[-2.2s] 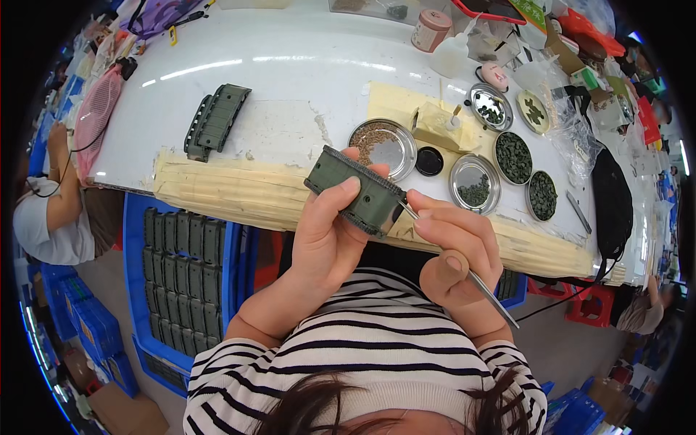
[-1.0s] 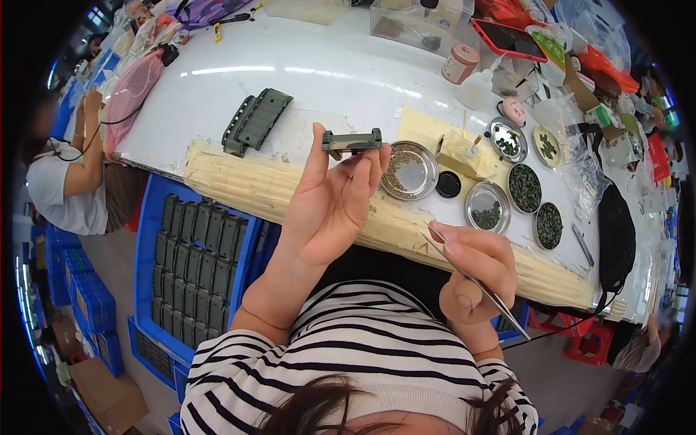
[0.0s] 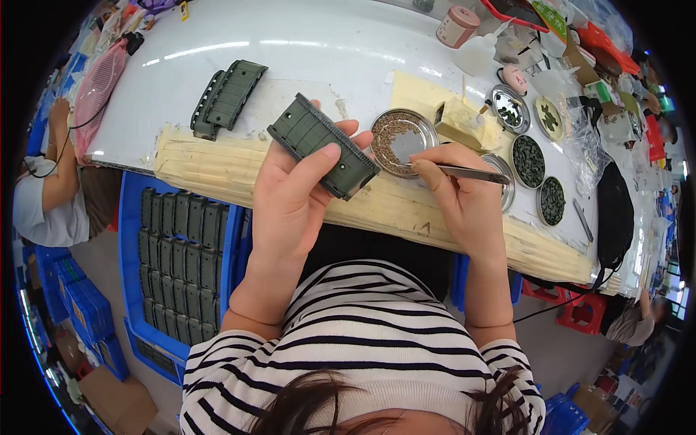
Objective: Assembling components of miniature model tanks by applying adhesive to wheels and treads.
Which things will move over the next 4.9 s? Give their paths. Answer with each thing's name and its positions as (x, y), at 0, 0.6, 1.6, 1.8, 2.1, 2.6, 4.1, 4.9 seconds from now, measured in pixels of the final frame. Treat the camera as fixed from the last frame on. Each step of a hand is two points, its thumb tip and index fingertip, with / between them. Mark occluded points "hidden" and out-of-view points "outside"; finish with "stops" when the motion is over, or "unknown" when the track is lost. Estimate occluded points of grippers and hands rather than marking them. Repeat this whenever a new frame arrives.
green model tank hull: (323, 147) (395, 173) (369, 179) (367, 175) (374, 174) hidden (381, 196) (412, 212)
metal tweezers: (459, 172) (507, 202) (490, 45) (513, 98) (535, 208) (525, 202) (495, 45) (503, 251)
white squeeze glue bottle: (476, 55) (476, 55) (483, 46) (560, 94) (533, 171) (527, 162) (482, 46) (488, 57)
left hand: (328, 147)/(323, 108) (402, 163)/(410, 178) (338, 148)/(356, 172) (335, 144)/(355, 168) (344, 142)/(363, 166) unknown
right hand: (422, 167)/(422, 162) (444, 183)/(443, 177) (470, 59)/(490, 54) (530, 99)/(540, 89) (540, 182)/(536, 156) (548, 172)/(531, 146) (473, 54)/(486, 41) (443, 240)/(445, 209)

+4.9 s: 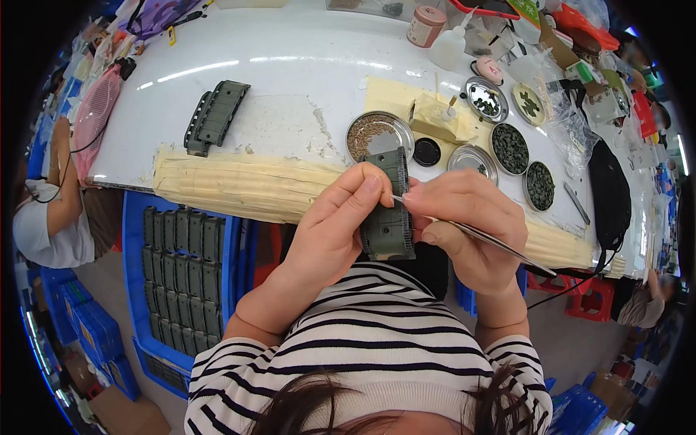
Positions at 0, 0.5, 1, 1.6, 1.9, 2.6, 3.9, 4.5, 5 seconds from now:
green model tank hull: (387, 207) (385, 206) (384, 205) (333, 172) (329, 172) (345, 167) (348, 168) (350, 138) (353, 130)
metal tweezers: (478, 234) (471, 227) (469, 229) (490, 171) (487, 171) (469, 221) (460, 253) (497, 245) (490, 252)
left hand: (366, 171)/(386, 199) (366, 175)/(384, 201) (368, 176)/(384, 199) (336, 172)/(332, 129) (335, 173)/(325, 129) (330, 158)/(342, 136) (327, 162)/(342, 132) (287, 123)/(372, 120) (294, 117)/(366, 124)
right hand: (417, 229)/(414, 198) (407, 227)/(406, 196) (404, 222)/(401, 196) (456, 156)/(448, 153) (452, 156)/(445, 152) (417, 213)/(403, 200) (400, 238)/(397, 211) (508, 258)/(464, 207) (468, 236)/(459, 208)

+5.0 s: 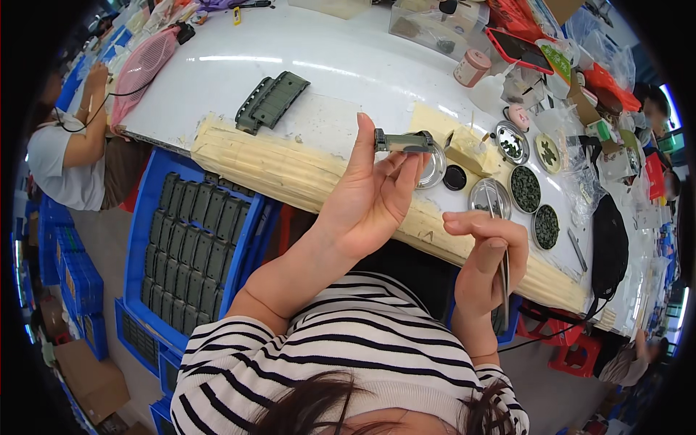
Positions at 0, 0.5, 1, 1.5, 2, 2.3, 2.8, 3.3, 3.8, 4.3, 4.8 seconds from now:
green model tank hull: (402, 142) (447, 248) (416, 242) (415, 229) (414, 226) (412, 225) (419, 212) (414, 212) (420, 220) (424, 229) (425, 224)
metal tweezers: (502, 261) (506, 259) (551, 234) (531, 197) (543, 199) (549, 199) (516, 249) (498, 260) (495, 272) (462, 279) (493, 272)
left hand: (355, 119)/(414, 140) (374, 205)/(422, 193) (410, 263)/(434, 227) (414, 248)/(429, 214) (413, 243)/(428, 212) (411, 243)/(427, 211) (424, 235)/(428, 186) (419, 233)/(426, 187) (414, 244)/(427, 205) (418, 248)/(420, 217) (422, 245)/(432, 207)
right hand: (486, 244)/(481, 222) (447, 271)/(491, 249) (547, 194)/(545, 188) (530, 197)/(529, 188) (533, 195)/(538, 190) (534, 192)/(539, 189) (502, 220)/(501, 198) (458, 224)/(457, 208) (468, 222)/(480, 207) (468, 228)/(468, 209) (472, 221)/(477, 205)

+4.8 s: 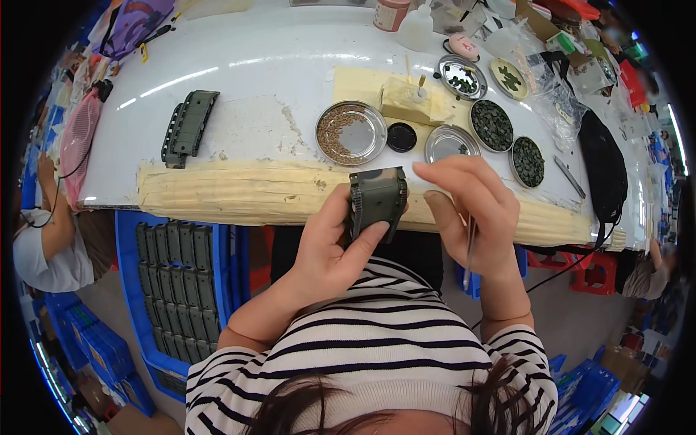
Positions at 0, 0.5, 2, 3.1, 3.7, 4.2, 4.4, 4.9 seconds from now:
green model tank hull: (377, 202) (373, 209) (371, 212) (365, 212) (368, 210) (365, 219) (366, 225) (372, 220)
metal tweezers: (470, 241) (557, 175) (555, 170) (508, 198) (488, 243) (426, 268) (417, 269) (419, 280)
left hand: (381, 227)/(381, 180) (380, 230)/(386, 187) (378, 230)/(381, 184) (372, 229)/(377, 185) (374, 232)/(375, 188) (372, 233)/(368, 172) (366, 235)/(366, 172) (371, 239)/(365, 170)
right hand: (430, 186)/(427, 167) (537, 165)/(539, 161) (534, 163)/(538, 160) (454, 183)/(452, 165) (420, 198)/(427, 184) (399, 211)/(394, 185) (396, 213)/(389, 184) (393, 224)/(390, 193)

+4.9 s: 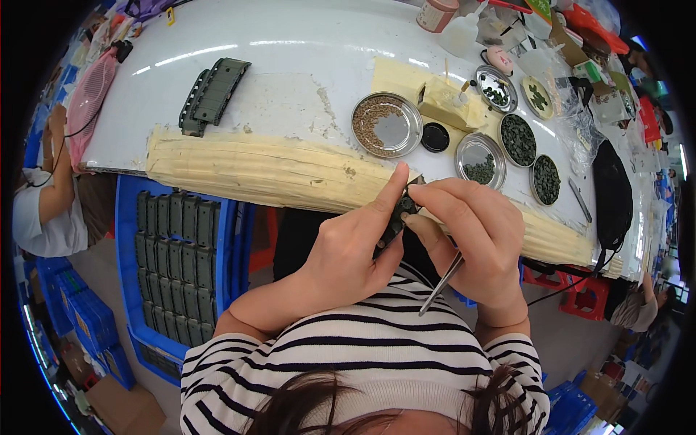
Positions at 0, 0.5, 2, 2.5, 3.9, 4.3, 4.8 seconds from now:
green model tank hull: (399, 214) (404, 209) (372, 202) (375, 212) (380, 187) (382, 177) (376, 185)
metal tweezers: (444, 279) (460, 271) (481, 103) (533, 196) (511, 128) (498, 123) (523, 190)
thin glue applicator stick: (464, 88) (464, 88) (462, 89) (470, 140) (474, 93) (469, 95) (451, 142)
left hand: (393, 233)/(402, 163) (396, 229)/(414, 164) (356, 185)/(401, 166) (358, 185)/(413, 175) (362, 170)/(382, 135) (380, 187)/(370, 124) (395, 202)/(350, 113)
right hand: (422, 222)/(427, 191) (417, 221)/(431, 188) (472, 102)/(469, 84) (484, 138)/(479, 127) (484, 101)/(487, 88) (478, 104)/(480, 91) (470, 135)/(460, 131)

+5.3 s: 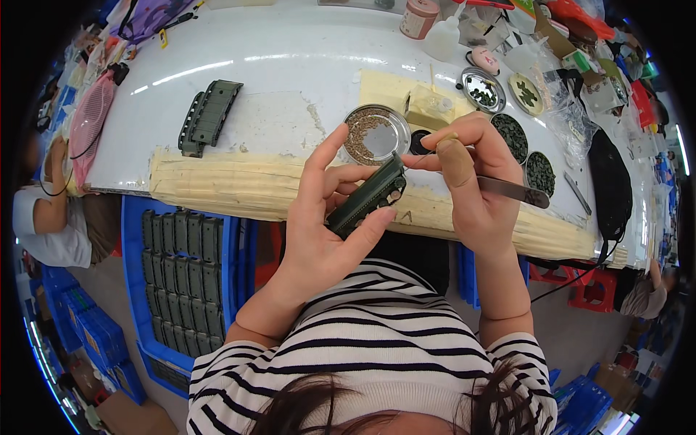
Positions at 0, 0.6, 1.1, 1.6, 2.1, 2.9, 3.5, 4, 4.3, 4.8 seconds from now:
green model tank hull: (368, 198) (387, 195) (387, 198) (383, 202) (395, 206) (391, 208) (367, 198) (370, 204) (384, 199) (389, 199)
metal tweezers: (500, 187) (530, 164) (495, 124) (507, 146) (583, 167) (558, 207) (475, 297) (448, 301) (455, 327) (603, 218)
thin glue applicator stick: (424, 156) (465, 116) (458, 95) (445, 97) stops
white wiping cloth: hidden hidden hidden hidden hidden (604, 154) (428, 224) (417, 237) (419, 274) (604, 198)
left hand: (387, 211)/(339, 128) (365, 196)/(378, 150) (360, 201)/(397, 178) (353, 205)/(390, 178) (365, 205)/(401, 180) (364, 226)/(393, 178) (385, 226)/(360, 151) (387, 230)/(363, 155) (388, 231)/(367, 147) (372, 228)/(379, 158)
right hand: (444, 144)/(431, 144) (485, 113)/(471, 109) (468, 96)/(469, 89) (491, 111)/(496, 113) (571, 160)/(580, 163) (610, 150)/(611, 156) (410, 241)/(429, 212) (412, 249)/(412, 220) (417, 275)/(415, 260) (596, 194)/(607, 189)

